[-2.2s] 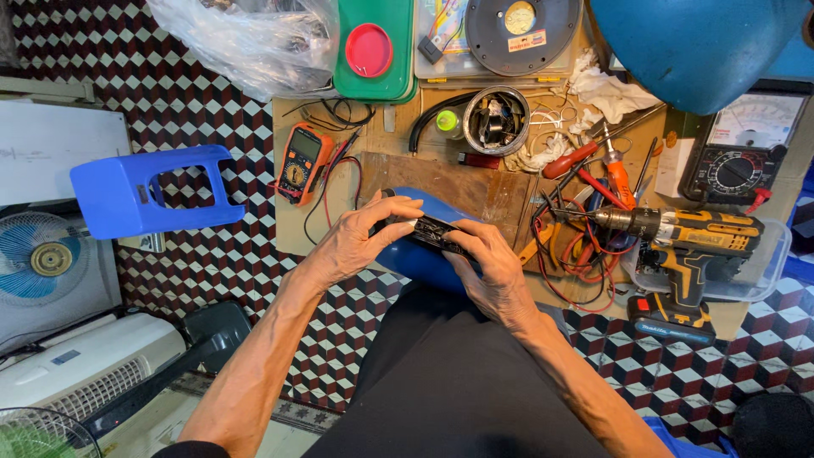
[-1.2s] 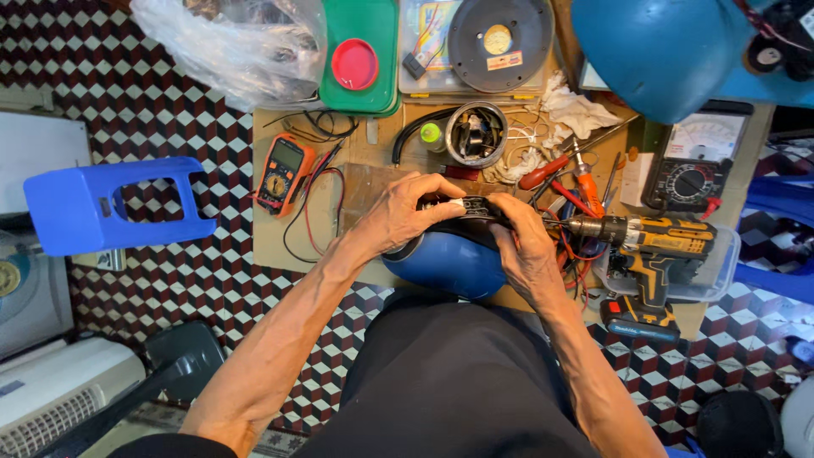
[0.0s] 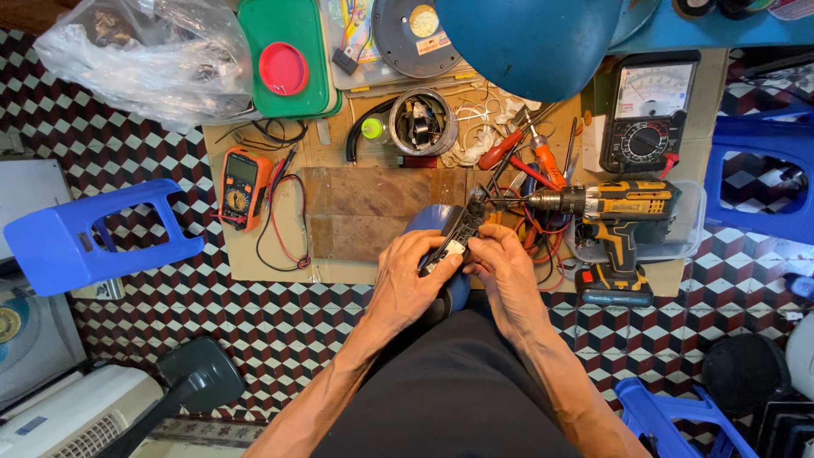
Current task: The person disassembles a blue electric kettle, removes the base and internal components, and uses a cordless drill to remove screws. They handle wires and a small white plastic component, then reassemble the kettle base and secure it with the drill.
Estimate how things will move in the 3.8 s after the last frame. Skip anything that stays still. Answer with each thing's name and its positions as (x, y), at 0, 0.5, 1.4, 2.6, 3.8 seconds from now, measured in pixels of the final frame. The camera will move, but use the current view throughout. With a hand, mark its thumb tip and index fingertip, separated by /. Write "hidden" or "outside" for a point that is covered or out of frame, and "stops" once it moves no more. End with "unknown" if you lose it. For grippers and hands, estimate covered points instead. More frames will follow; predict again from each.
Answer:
blue electric kettle: (443, 252) (432, 250) (418, 259) stops
left hand: (456, 259)/(445, 242) (448, 264)/(439, 253) (422, 256)/(423, 250) (421, 268)/(422, 259) (415, 255)/(416, 252)
right hand: (479, 241)/(481, 229) (460, 239)/(469, 222) (437, 239)/(448, 223) stops

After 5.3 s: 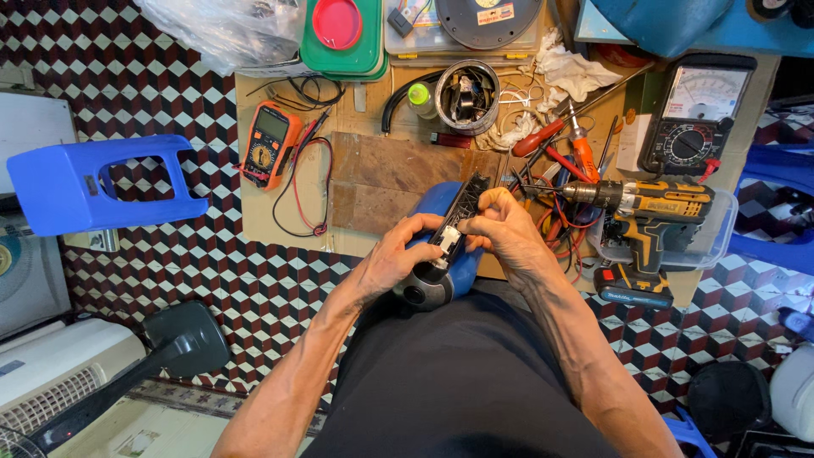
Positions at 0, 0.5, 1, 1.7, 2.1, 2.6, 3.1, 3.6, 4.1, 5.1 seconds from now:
blue electric kettle: (445, 242) (445, 241) (447, 241) (446, 248) (444, 251) (447, 247) (438, 221) (437, 221) (433, 217) (381, 226)
left hand: (434, 252)/(448, 235) (439, 249)/(448, 231) (458, 235)/(452, 229) (459, 234)/(470, 223) (462, 230)/(476, 220) (471, 223)/(475, 215) (443, 218)/(450, 195) (444, 231)/(443, 206) (419, 213)/(423, 204) (329, 237)/(342, 231)
right hand: (465, 226)/(478, 205) (464, 224)/(477, 203) (473, 223)/(485, 204) (498, 220)/(504, 206) (505, 216)/(512, 207) (508, 211)/(516, 207) (471, 218)/(489, 216) (460, 223)/(476, 222) (437, 201)/(453, 198) (352, 223)/(360, 218)

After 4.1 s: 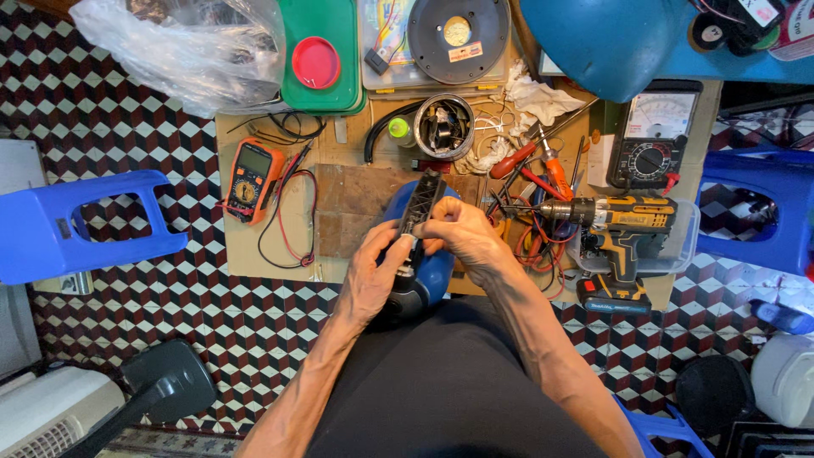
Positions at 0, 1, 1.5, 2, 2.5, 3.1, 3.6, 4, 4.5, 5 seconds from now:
blue electric kettle: (418, 244) (368, 256) (378, 256) (392, 249) (390, 250) (405, 254) stops
small metal screw: hidden hidden hidden hidden hidden (456, 246) (451, 273) (465, 282) (465, 274) (457, 269)
left hand: (405, 242)/(408, 232) (318, 270)/(330, 263) (338, 263)/(352, 259) (368, 244)/(378, 241) (379, 249)/(385, 244) (419, 259)/(419, 251) (442, 281)/(436, 269) (458, 290)/(451, 276) (460, 284)/(454, 271) (452, 282)/(444, 264)
right hand: (421, 228)/(436, 224) (340, 255)/(348, 249) (553, 251)/(555, 250) (485, 197)/(491, 183) (486, 203)/(494, 194) (465, 254)/(462, 249) (458, 277)/(460, 273) (469, 285)/(477, 281) (472, 278)/(476, 274) (461, 271)/(474, 273)

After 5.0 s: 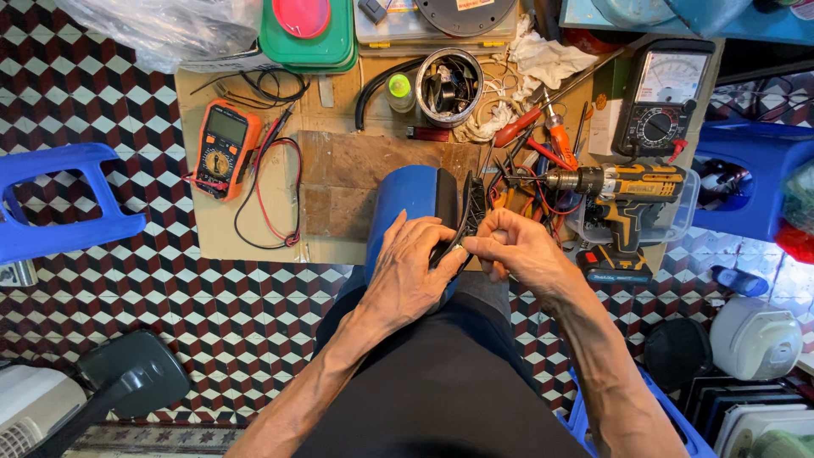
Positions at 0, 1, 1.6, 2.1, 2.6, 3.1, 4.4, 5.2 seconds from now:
blue electric kettle: (415, 229) (419, 231) (405, 223) (406, 218) stops
yellow and black cordless drill: (625, 204) (629, 197) (690, 231) (676, 248) (661, 235) (653, 232) (651, 232) (628, 219)
left hand: (463, 255)/(451, 236) (430, 221)/(426, 210) (417, 215)/(410, 207) (437, 202)/(427, 197) (437, 196)/(429, 195) (439, 196)/(428, 193) (442, 196)/(430, 195) (449, 207)/(436, 205)
right hand: (468, 243)/(481, 245) (614, 211)/(667, 197) (663, 251)/(665, 221) (640, 285)/(642, 262) (628, 274)/(630, 249) (620, 267)/(623, 248) (624, 276)/(622, 237) (639, 276)/(606, 229)

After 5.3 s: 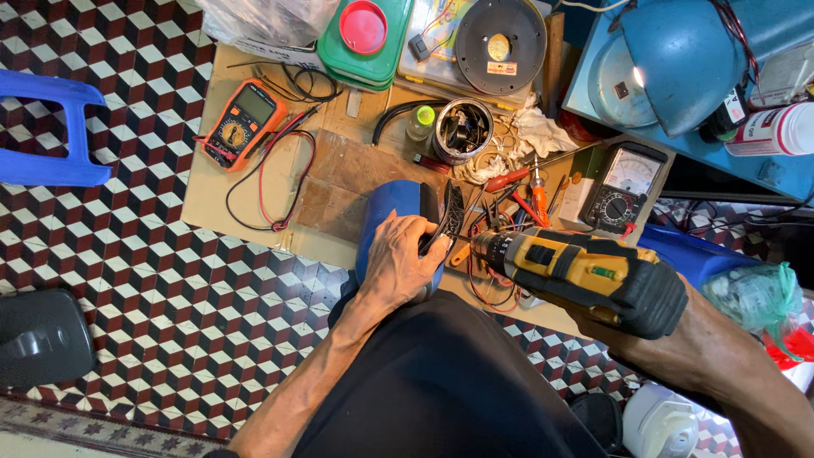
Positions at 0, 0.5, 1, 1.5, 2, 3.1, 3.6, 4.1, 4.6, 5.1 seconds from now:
blue electric kettle: (402, 235) (401, 234) (402, 235) (402, 234) (402, 233) (376, 196) (376, 185) (372, 180) (365, 177) (365, 175)
yellow and black cordless drill: (585, 277) (580, 261) (575, 258) (566, 254) (561, 253) (557, 263) (573, 252) (535, 237) (509, 225) (516, 223)
left hand: (446, 240)/(434, 234) (443, 240)/(432, 232) (443, 241)/(432, 233) (442, 239)/(432, 230) (441, 238)/(432, 231) (403, 227)/(416, 184) (422, 210)/(378, 159) (419, 200)/(377, 153) (415, 199)/(375, 152) (402, 193)/(376, 155)
right hand: (581, 321)/(558, 276) (578, 312)/(560, 267) (569, 303)/(570, 270) (569, 304)/(569, 258) (566, 291)/(576, 254) (534, 284)/(533, 256) (553, 259)/(551, 263) (519, 231)/(506, 234) (531, 230)/(543, 214) (434, 210)/(434, 176)

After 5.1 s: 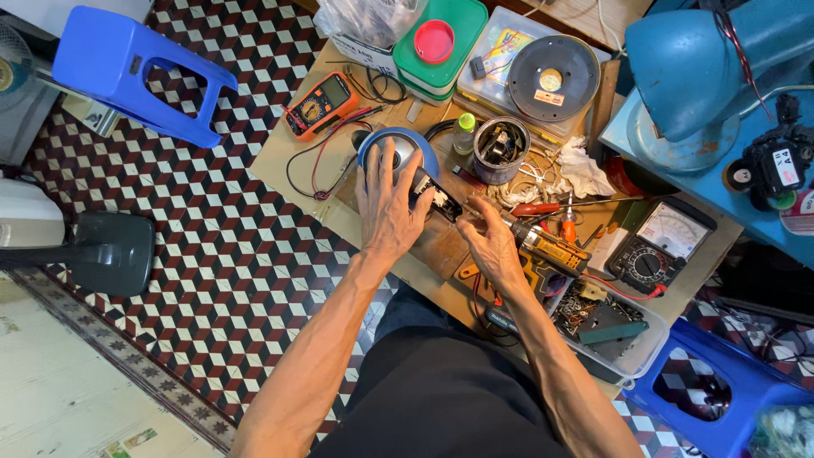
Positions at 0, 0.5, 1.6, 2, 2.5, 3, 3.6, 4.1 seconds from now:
blue electric kettle: (402, 167) (402, 169) (400, 169) (399, 168) (399, 168) (400, 168) (418, 182) (459, 212)
left hand: (431, 193)/(416, 151) (442, 202)/(416, 151) (430, 192)/(416, 151) (442, 202)/(416, 149) (433, 191)/(416, 150) (419, 175)/(390, 135) (415, 149)/(385, 130) (489, 174)/(454, 150)
right hand: (458, 220)/(469, 193) (451, 225)/(460, 198) (450, 224)/(458, 199) (458, 203)/(456, 195) (461, 197)/(453, 195) (459, 197)/(452, 194) (438, 236)/(455, 210) (472, 251)/(502, 210)

